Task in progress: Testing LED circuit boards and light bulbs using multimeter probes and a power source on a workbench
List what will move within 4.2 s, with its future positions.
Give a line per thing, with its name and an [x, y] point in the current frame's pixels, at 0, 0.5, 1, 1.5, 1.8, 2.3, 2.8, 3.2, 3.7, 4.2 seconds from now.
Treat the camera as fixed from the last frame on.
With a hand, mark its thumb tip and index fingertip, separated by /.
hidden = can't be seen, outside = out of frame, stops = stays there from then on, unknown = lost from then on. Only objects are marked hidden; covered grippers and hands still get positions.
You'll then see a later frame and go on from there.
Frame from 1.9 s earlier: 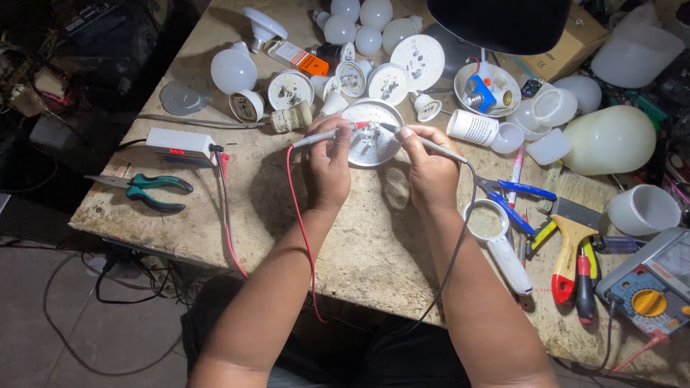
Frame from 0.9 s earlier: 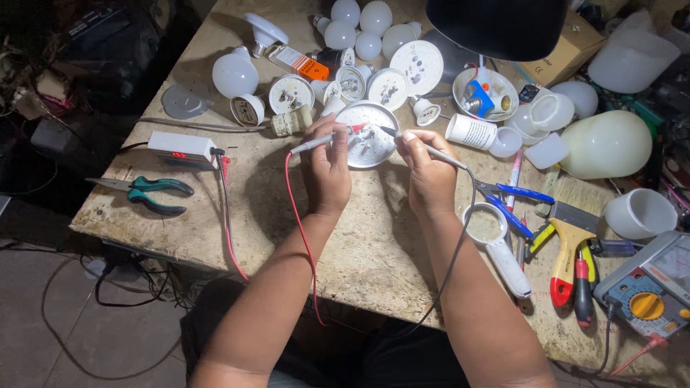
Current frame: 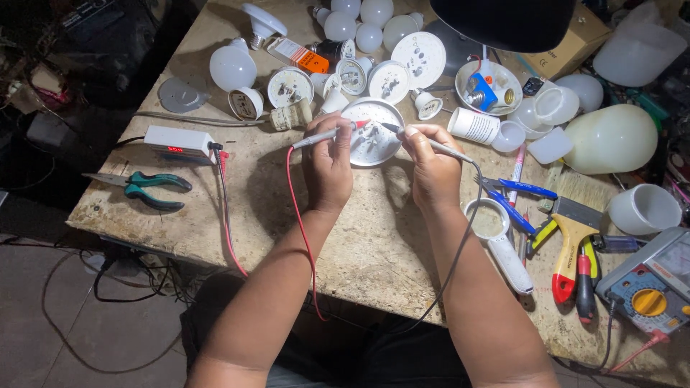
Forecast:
right hand: [406, 128]/[410, 127] [404, 128]/[409, 126] [403, 127]/[407, 124] [401, 127]/[406, 124] [402, 129]/[405, 129] [417, 125]/[418, 125] [421, 125]/[422, 124] [417, 126]/[419, 124] [406, 128]/[410, 125] [406, 128]/[410, 124]

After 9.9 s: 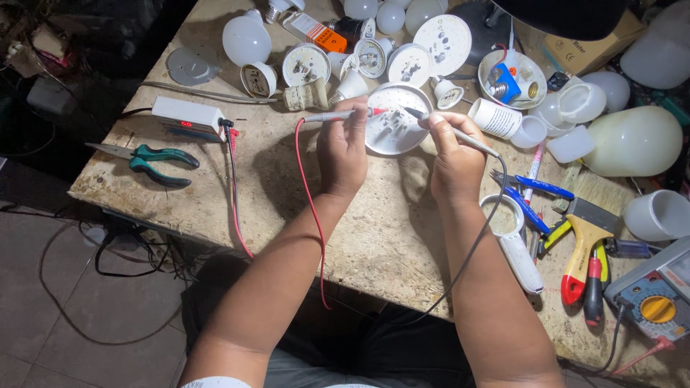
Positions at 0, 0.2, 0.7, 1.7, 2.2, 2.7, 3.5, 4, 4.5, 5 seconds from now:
black-tipped test probe: [453, 131] [450, 132] [448, 133] [449, 134] [448, 133] [448, 132] [447, 133] [446, 133] [476, 139] [412, 172]
right hand: [431, 114]/[435, 111] [430, 115]/[432, 112] [426, 118]/[432, 112] [431, 117]/[434, 114] [428, 115]/[432, 113] [427, 114]/[431, 112] [426, 114]/[431, 113] [425, 115]/[428, 114] [450, 111]/[449, 109] [517, 219]/[524, 206]

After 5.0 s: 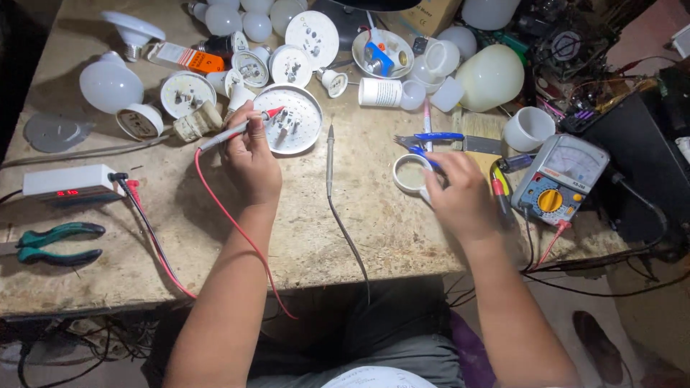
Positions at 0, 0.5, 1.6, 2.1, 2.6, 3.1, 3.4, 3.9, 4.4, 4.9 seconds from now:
red-tipped test probe: [239, 129] [241, 130] [218, 136] [223, 145] [253, 144] [254, 144] [252, 144] [255, 145] stops
open LED bulb with round circuit board: [286, 120] [283, 122] [246, 122] [258, 122] [288, 116] stops
blue-handled flush cutters: [429, 145] [417, 147] [316, 118] [327, 127] [336, 113] [323, 109] [321, 108] [325, 111] stops
left hand: [255, 117]/[259, 119] [258, 119]/[259, 120] [220, 123]/[223, 115] [217, 117]/[211, 112] [255, 115]/[255, 107] [253, 114]/[256, 104] [249, 115]/[254, 104] [251, 116]/[257, 106] stops
right hand: [425, 172]/[425, 159] [426, 165]/[436, 158] [321, 143]/[347, 137] [328, 149]/[351, 145] [337, 137]/[363, 135] [331, 130]/[354, 128] [329, 129]/[352, 129] [339, 130]/[357, 131] [330, 132]/[353, 135] [328, 133]/[350, 134]

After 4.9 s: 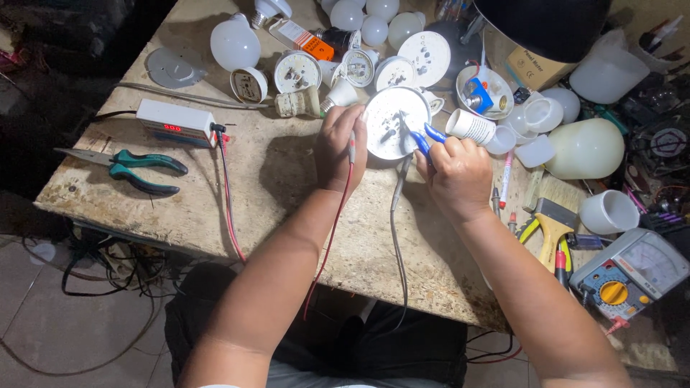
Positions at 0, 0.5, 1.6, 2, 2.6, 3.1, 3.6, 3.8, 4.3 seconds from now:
open LED bulb with round circuit board: [396, 123] [397, 125] [388, 115] [398, 122] [388, 131] [393, 142] [392, 139] [391, 139] [386, 127]
blue-handled flush cutters: [423, 134] [426, 133] [461, 126] [432, 113] [436, 107] [453, 114] [423, 134] [421, 137] [486, 169]
left hand: [358, 117]/[365, 108] [358, 116]/[366, 108] [352, 105]/[358, 96] [369, 118]/[377, 116] [373, 116]/[372, 90] [373, 111]/[382, 99] [368, 112]/[376, 103] [365, 112]/[375, 105] [365, 105]/[369, 89]
right hand: [419, 151]/[439, 159] [419, 154]/[441, 166] [454, 140]/[437, 150] [434, 118]/[415, 122] [442, 114]/[427, 144] [443, 138]/[453, 151] [416, 155]/[450, 161] [416, 154]/[451, 163] [475, 181]/[493, 181]

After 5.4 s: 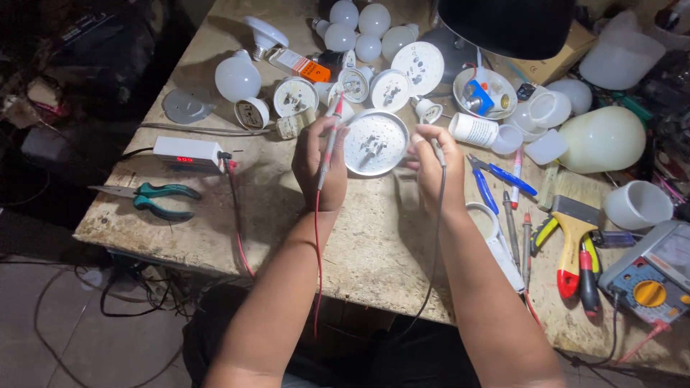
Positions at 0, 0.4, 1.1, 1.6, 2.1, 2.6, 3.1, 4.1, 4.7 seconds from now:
black-tipped test probe: [437, 149] [441, 157] [452, 146] [439, 152] [438, 152] [438, 151] [446, 151] [434, 152] [433, 151]
left hand: [347, 129]/[333, 122] [351, 134]/[344, 130] [360, 137]/[355, 137] [361, 137]/[354, 140] [365, 138]/[358, 141] [360, 137]/[352, 143] stops
right hand: [417, 138]/[416, 130] [420, 145]/[420, 129] [429, 134]/[435, 123] [417, 142]/[419, 136] [415, 144]/[418, 136] [417, 141]/[421, 133] [424, 138]/[423, 135] [414, 142]/[416, 136] [412, 141]/[416, 135]

